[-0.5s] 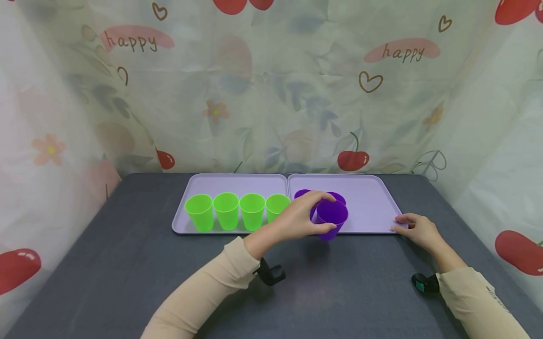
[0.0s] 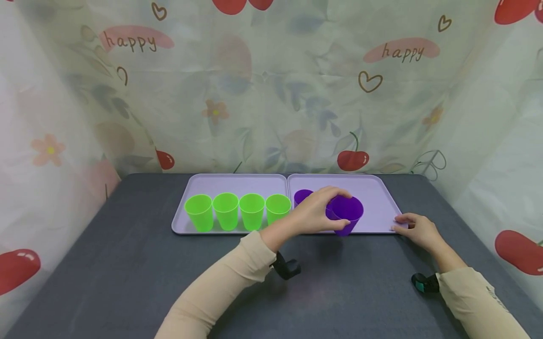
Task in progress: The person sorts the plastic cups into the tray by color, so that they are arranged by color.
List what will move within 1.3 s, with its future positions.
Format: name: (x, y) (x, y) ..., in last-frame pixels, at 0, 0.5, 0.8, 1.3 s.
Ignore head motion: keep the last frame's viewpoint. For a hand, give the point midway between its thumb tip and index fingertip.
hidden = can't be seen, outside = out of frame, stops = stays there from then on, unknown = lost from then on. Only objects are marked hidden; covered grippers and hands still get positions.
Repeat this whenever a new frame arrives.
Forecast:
purple plastic cup: (345, 214) (360, 210) (365, 209) hidden
left hand: (346, 208) (360, 205) (364, 204) unknown

